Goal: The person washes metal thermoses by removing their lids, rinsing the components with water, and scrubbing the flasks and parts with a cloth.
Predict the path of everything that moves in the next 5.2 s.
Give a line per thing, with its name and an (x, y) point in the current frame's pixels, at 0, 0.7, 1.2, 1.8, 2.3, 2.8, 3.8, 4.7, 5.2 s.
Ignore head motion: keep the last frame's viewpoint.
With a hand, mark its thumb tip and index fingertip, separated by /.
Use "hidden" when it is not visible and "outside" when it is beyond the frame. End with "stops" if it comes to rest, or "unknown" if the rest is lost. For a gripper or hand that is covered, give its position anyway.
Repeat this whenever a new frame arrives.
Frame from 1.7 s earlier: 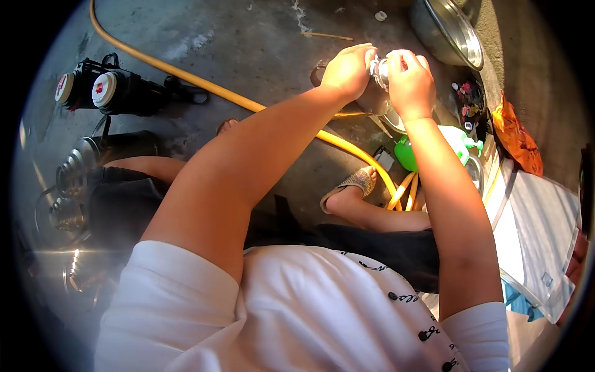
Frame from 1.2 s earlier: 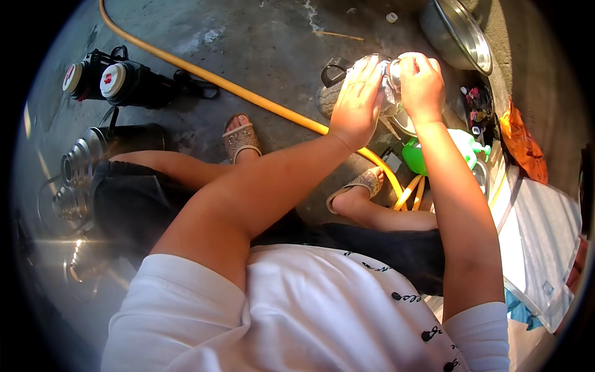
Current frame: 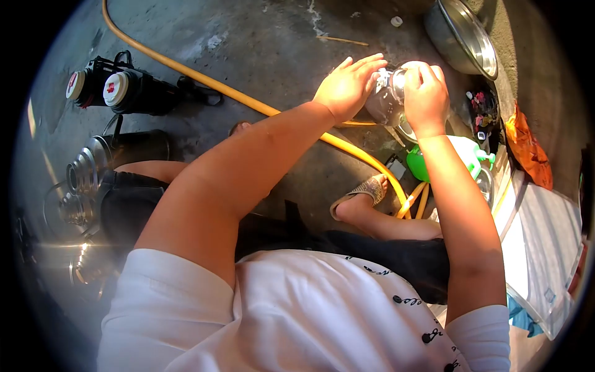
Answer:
stainless steel thermos: (383, 100) (384, 104) (383, 96) (381, 101) (380, 97) (380, 101) (373, 106) (364, 103) (387, 100)
grey scrubbing cloth: (381, 81) (382, 87) (374, 92) (381, 79) (368, 91) (382, 81) (363, 118) (354, 118) (399, 77)
left hand: (375, 76)/(382, 61) (378, 85)/(383, 71) (366, 97)/(376, 79) (380, 73)/(386, 65) (360, 95)/(370, 79) (393, 61)/(393, 66) (382, 132)/(384, 101) (381, 132)/(386, 102) (399, 67)/(403, 64)
right hand: (410, 67)/(407, 69) (409, 68)/(407, 70) (410, 65)/(407, 67) (406, 67)/(404, 71) (407, 66)/(404, 68) (408, 67)/(406, 70) (395, 90)/(399, 84) (399, 77)/(401, 71) (407, 67)/(411, 62)

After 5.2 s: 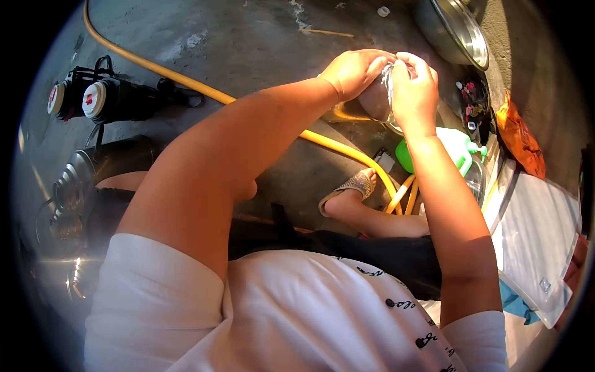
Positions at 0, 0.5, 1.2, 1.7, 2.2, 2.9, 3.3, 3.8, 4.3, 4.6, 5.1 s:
grey scrubbing cloth: (387, 73) (339, 94) (347, 84) (353, 78) (356, 73) (361, 65) (386, 49) (362, 83) (385, 51) (364, 65) (367, 60)
left hand: (387, 61)/(391, 58) (375, 105)/(377, 73) (384, 51)/(387, 54) (356, 91)/(352, 69) (388, 51)/(393, 57) (369, 65)/(365, 57) (391, 49)/(390, 53) (363, 93)/(365, 75) (385, 49)/(385, 57) (364, 60)/(368, 56) (369, 52)/(371, 52)

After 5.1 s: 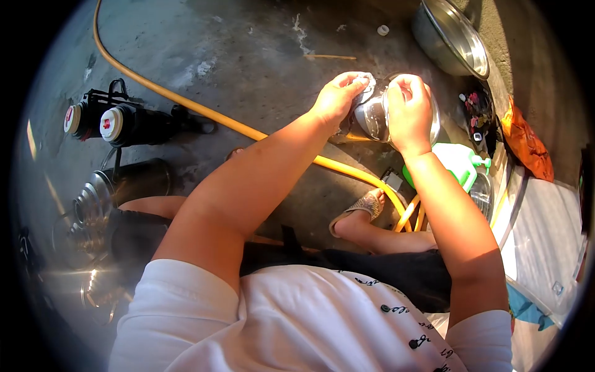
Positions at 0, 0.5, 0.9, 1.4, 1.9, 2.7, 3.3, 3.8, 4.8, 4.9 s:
stainless steel thermos: (368, 117) (370, 117) (372, 117) (371, 117) (376, 118) (373, 112) (375, 108) (373, 104) (396, 103) (396, 103)
grey scrubbing cloth: (365, 87) (375, 79) (362, 97) (363, 104) (364, 111) (372, 73) (368, 99) (348, 69) (376, 133) (396, 131)
left hand: (367, 79)/(369, 78) (374, 75)/(378, 77) (359, 90)/(362, 81) (393, 85)/(390, 84) (369, 126)/(364, 93) (368, 73)/(372, 71) (380, 115)/(370, 88) (351, 73)/(348, 79) (385, 61)/(412, 87) (424, 77)/(427, 86)
right hand: (390, 84)/(395, 83) (391, 84)/(397, 83) (391, 84)/(396, 84) (393, 84)/(397, 83) (391, 85)/(394, 84) (396, 78)/(397, 78) (397, 75)/(397, 76) (397, 72)/(398, 75) (374, 178)/(350, 144) (393, 171)/(368, 147)

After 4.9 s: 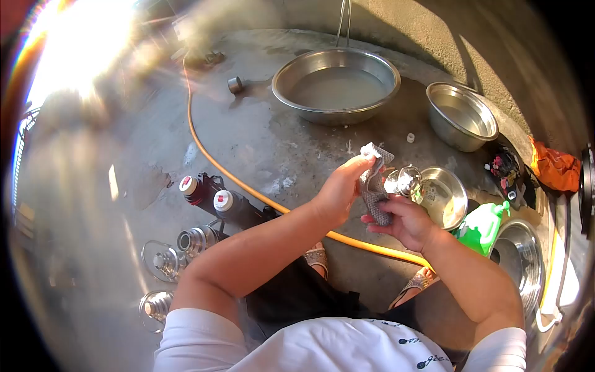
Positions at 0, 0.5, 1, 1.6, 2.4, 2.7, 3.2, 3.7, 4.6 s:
stainless steel thermos: (401, 183) (401, 183) (401, 183) (401, 183) (401, 183) (410, 193) (405, 202) (396, 201) (370, 208)
grey scrubbing cloth: (375, 183) (402, 206) (409, 221) (402, 233) (426, 204) (455, 171) (452, 170) (453, 174) (407, 180)
left hand: (370, 158)/(380, 161) (400, 191)/(413, 182) (399, 220)/(419, 208) (388, 245)/(415, 236) (391, 209)/(405, 200) (406, 193)/(404, 173) (419, 191)/(415, 165) (405, 190)/(407, 165) (372, 203)/(370, 174)
right hand: (381, 202)/(372, 198) (408, 220)/(397, 214) (418, 211)/(405, 208) (410, 223)/(402, 220) (435, 198)/(427, 195) (464, 168)/(459, 164) (467, 162)/(458, 152) (469, 164)/(459, 154) (411, 175)/(408, 172)

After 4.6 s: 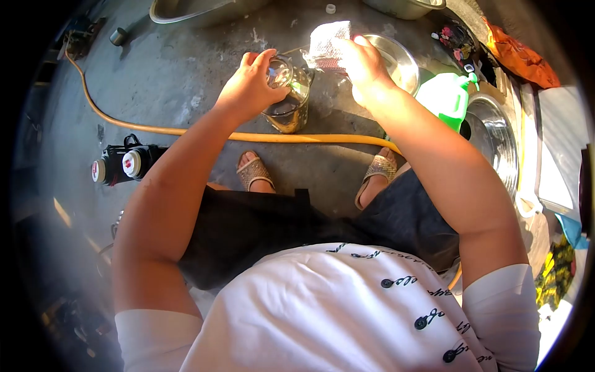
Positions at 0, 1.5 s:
grey scrubbing cloth: (328, 46) (290, 59)
right hand: (333, 39)/(328, 36) (275, 55)/(276, 63)

